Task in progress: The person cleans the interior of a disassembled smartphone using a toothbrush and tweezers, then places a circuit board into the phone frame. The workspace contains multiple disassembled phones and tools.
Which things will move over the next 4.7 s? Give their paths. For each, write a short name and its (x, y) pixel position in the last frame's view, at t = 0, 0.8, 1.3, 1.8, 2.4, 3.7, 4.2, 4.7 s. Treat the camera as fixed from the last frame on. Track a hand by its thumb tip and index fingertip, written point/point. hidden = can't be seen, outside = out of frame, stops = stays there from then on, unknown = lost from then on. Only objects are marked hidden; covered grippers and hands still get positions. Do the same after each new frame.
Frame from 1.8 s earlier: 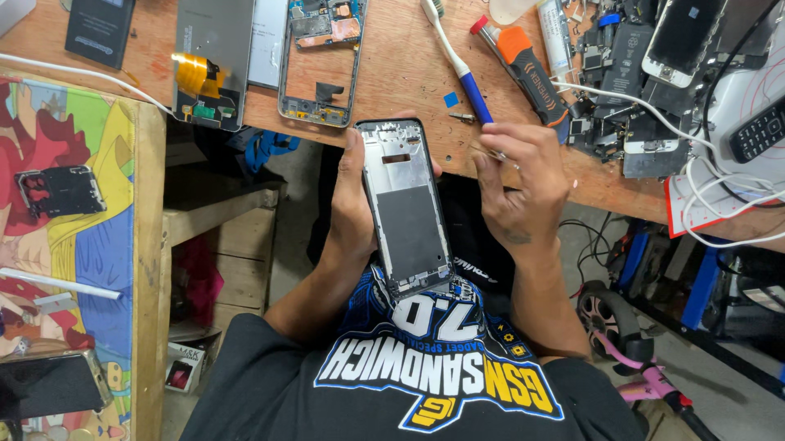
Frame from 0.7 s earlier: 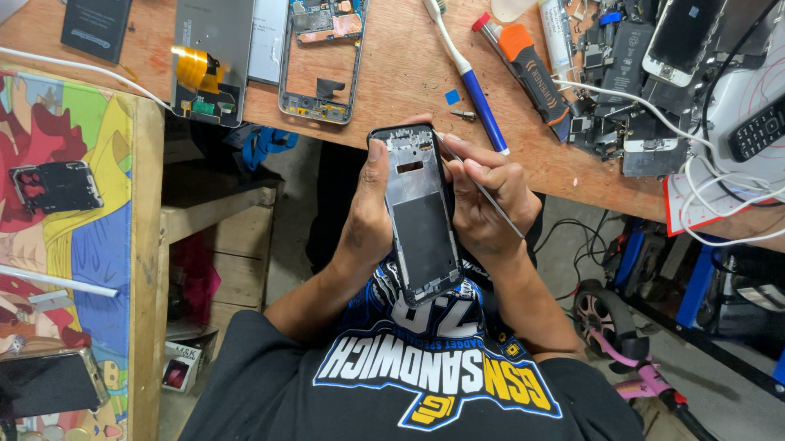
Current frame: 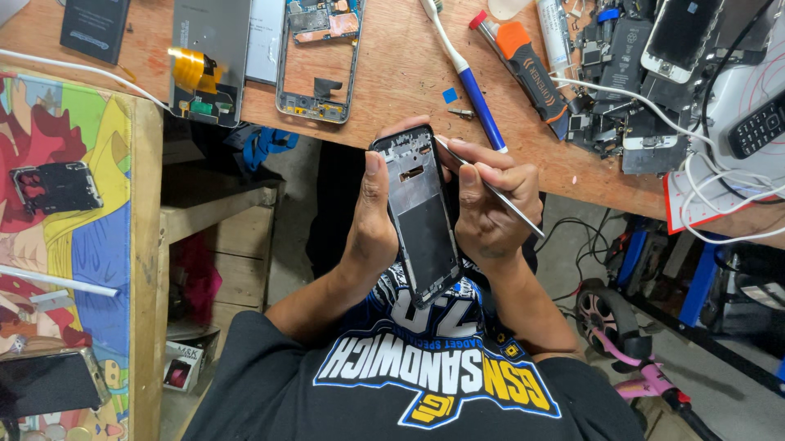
black phone frame with silver plate: (416, 214) (417, 214) (412, 205) (416, 215) (399, 198) (409, 206) (414, 211) (412, 213)
metal tweezers: (491, 187) (501, 172) (493, 191) (501, 173) (486, 219) (493, 190) (487, 208) (492, 204)
left hand: (369, 153)/(419, 124) (367, 153)/(424, 122) (371, 160)/(416, 114) (367, 160)/(420, 123) (343, 147)/(393, 110) (351, 139)/(412, 113) (358, 141)/(411, 119) (361, 148)/(410, 120)
right hand: (465, 169)/(484, 171) (471, 156)/(493, 159) (464, 166)/(482, 173) (469, 151)/(491, 154) (458, 187)/(479, 200) (463, 170)/(484, 172) (454, 189)/(475, 191) (463, 184)/(482, 186)

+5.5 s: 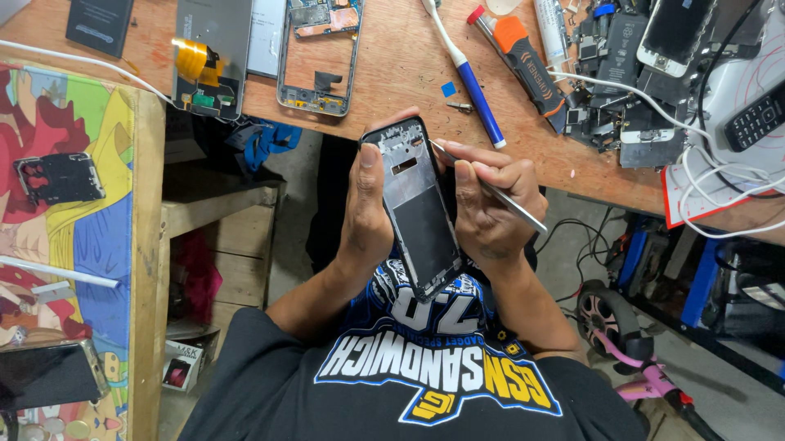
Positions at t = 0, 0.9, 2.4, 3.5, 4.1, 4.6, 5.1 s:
black phone frame with silver plate: (411, 208) (398, 205) (415, 217) (414, 223) (413, 220) (439, 156) (374, 117)
metal tweezers: (491, 187) (544, 166) (506, 140) (499, 129) (499, 134) (572, 105) (516, 144)
left hand: (363, 148)/(410, 115) (332, 134)/(406, 109) (364, 142)/(446, 126) (354, 135)/(436, 142) (363, 127)/(443, 138) (436, 172)/(419, 83) (404, 165)/(378, 69)
right hand: (461, 164)/(481, 171) (520, 155)/(526, 149) (465, 145)/(462, 149) (451, 149)/(454, 132) (455, 138)/(454, 136) (517, 92)/(515, 103) (472, 139)/(473, 147)

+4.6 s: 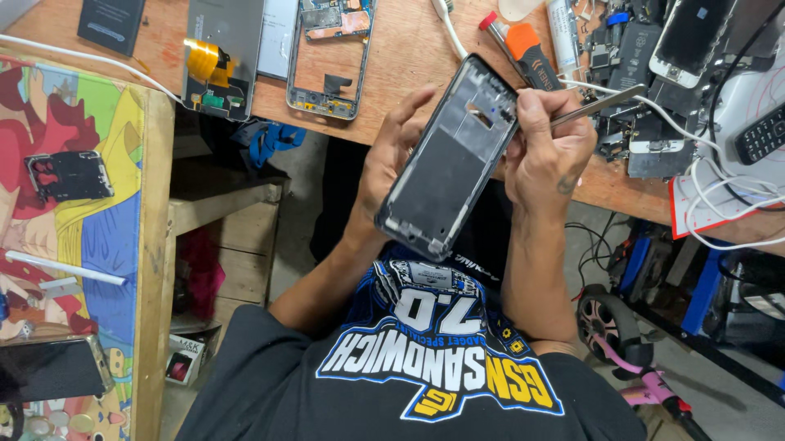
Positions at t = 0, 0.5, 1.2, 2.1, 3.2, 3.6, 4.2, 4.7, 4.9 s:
black phone frame with silver plate: (450, 157) (387, 116) (397, 138) (437, 190) (429, 192) stops
metal tweezers: (584, 110) (526, 147) (507, 150) (542, 96) (543, 131) stops
left hand: (448, 172)/(433, 84) (418, 164)/(393, 68) (353, 147)/(418, 95) (389, 166)/(476, 158) (368, 158)/(477, 161) (370, 160)/(476, 165) (369, 159)/(477, 175) stops
right hand: (529, 96)/(527, 106) (482, 140)/(483, 149) (455, 153)/(470, 140) (493, 89)/(499, 95) (501, 114)/(507, 100) (498, 116)/(505, 100) (508, 115)/(507, 104) (517, 117)/(516, 104) (510, 117)/(509, 107)

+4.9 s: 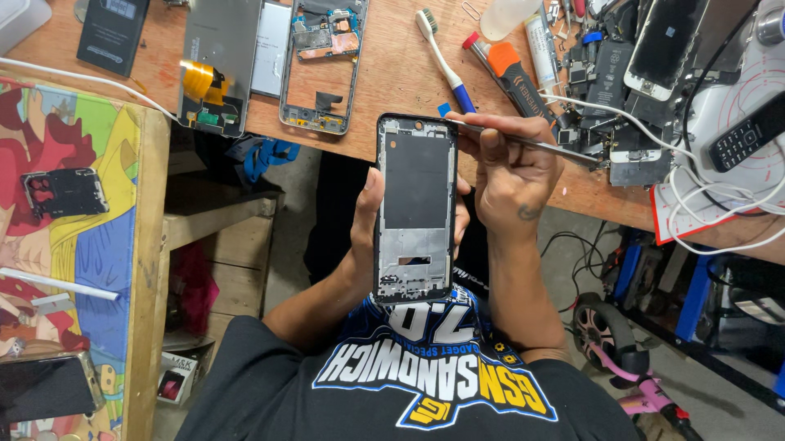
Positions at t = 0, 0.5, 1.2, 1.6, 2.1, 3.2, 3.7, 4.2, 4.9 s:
black phone frame with silver plate: (415, 207) (417, 208) (426, 213) (426, 212) (421, 208) (419, 203) (418, 204) (412, 200) (431, 199)
metal tweezers: (522, 140) (525, 133) (491, 172) (483, 170) (486, 166) (486, 168) (491, 172) (511, 161) (503, 154)
left hand: (359, 169)/(462, 188) (356, 172)/(466, 190) (400, 188)/(452, 210) (404, 187)/(448, 199) (395, 175)/(451, 191) (384, 168)/(449, 189) (382, 166)/(449, 188) (368, 163)/(449, 184) (423, 205)/(451, 186)
right hand: (489, 130)/(489, 121) (510, 131)/(503, 112) (456, 131)/(466, 118) (451, 133)/(461, 123) (457, 125)/(470, 117) (460, 124)/(476, 117) (462, 127)/(483, 121) (482, 116)/(503, 112) (461, 122)/(475, 112)

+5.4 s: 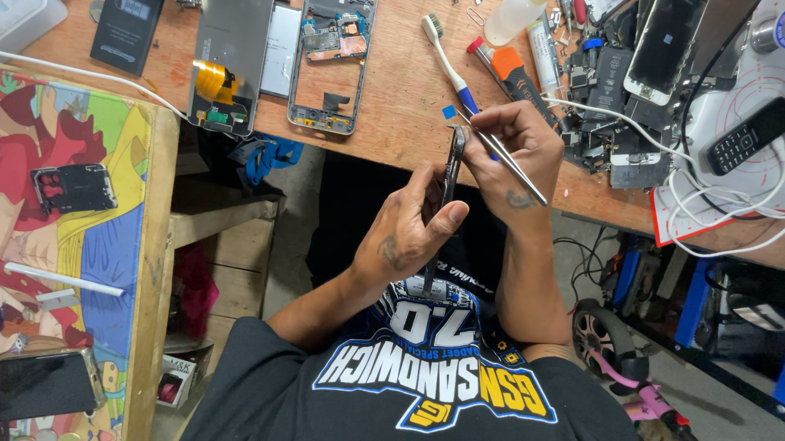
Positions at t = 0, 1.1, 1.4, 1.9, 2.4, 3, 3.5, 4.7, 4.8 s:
black phone frame with silver plate: (445, 200) (423, 197) (415, 194) (412, 192) (416, 195) (416, 196) (416, 193) (420, 209) (424, 212)
metal tweezers: (503, 156) (513, 155) (511, 146) (513, 155) (492, 175) (482, 183) (478, 199) (517, 171) (517, 169)
left hand: (466, 209)/(452, 182) (395, 174)/(448, 174) (373, 163)/(446, 173) (368, 161)/(443, 169) (389, 172)/(441, 170) (388, 177)/(437, 179) (394, 173)/(434, 173) (383, 192)/(455, 191) (395, 203)/(455, 190)
right hand: (465, 130)/(478, 122) (477, 124)/(494, 110) (476, 117)/(485, 108) (479, 126)/(477, 96) (456, 145)/(455, 123) (447, 143)/(444, 124) (450, 154)/(437, 138) (476, 141)/(484, 117) (466, 141)/(480, 121)

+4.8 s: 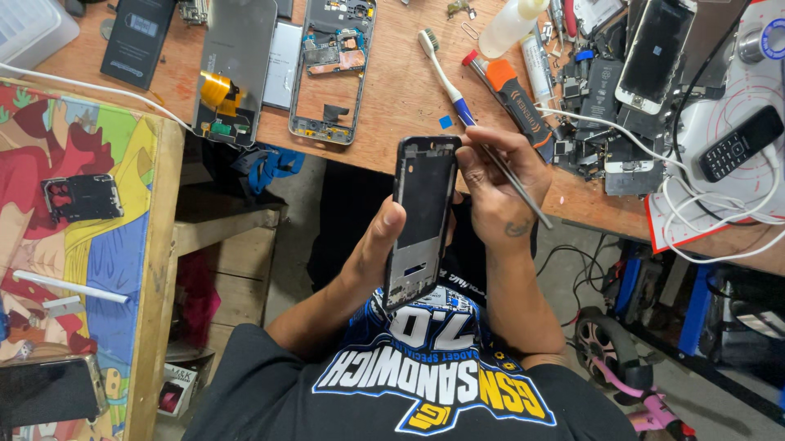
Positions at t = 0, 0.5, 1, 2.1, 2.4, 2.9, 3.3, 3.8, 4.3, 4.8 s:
black phone frame with silver plate: (421, 219) (427, 222) (433, 223) (409, 219) (416, 220) (440, 210) (438, 212) (437, 216) (436, 217) (413, 206)
metal tweezers: (512, 178) (516, 167) (520, 172) (516, 166) (520, 165) (527, 151) (525, 151) (529, 161) (540, 145) (535, 149)
left hand: (391, 211)/(451, 198) (418, 235)/(455, 200) (431, 237)/(453, 208) (373, 178)/(444, 209) (405, 200)/(445, 196) (448, 235)/(447, 201) (446, 233)/(446, 197) (454, 233)/(445, 195) (459, 230)/(444, 190) (400, 188)/(438, 191)
right hand: (461, 151)/(475, 131) (476, 154)/(471, 138) (481, 162)/(476, 148) (461, 152)/(455, 145) (461, 154)/(460, 151) (471, 155)/(471, 154) stops

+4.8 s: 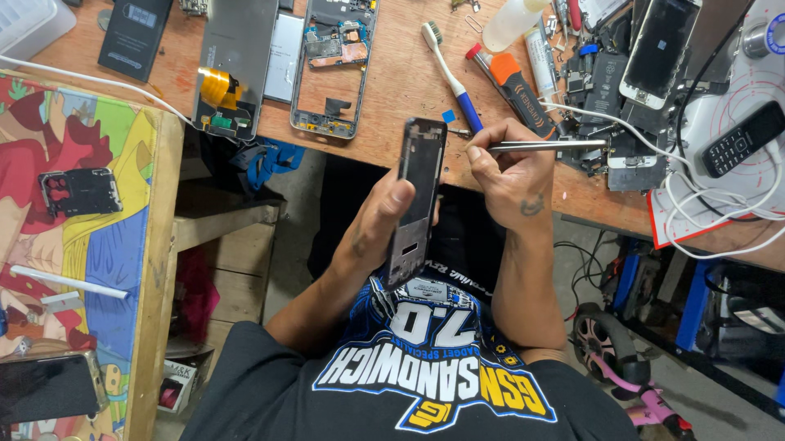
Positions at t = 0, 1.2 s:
black phone frame with silver plate: (415, 202) (430, 195)
metal tweezers: (537, 146) (506, 164)
left hand: (402, 184)/(439, 187) (440, 208)/(433, 190)
right hand: (473, 148)/(475, 150) (452, 138)/(454, 136)

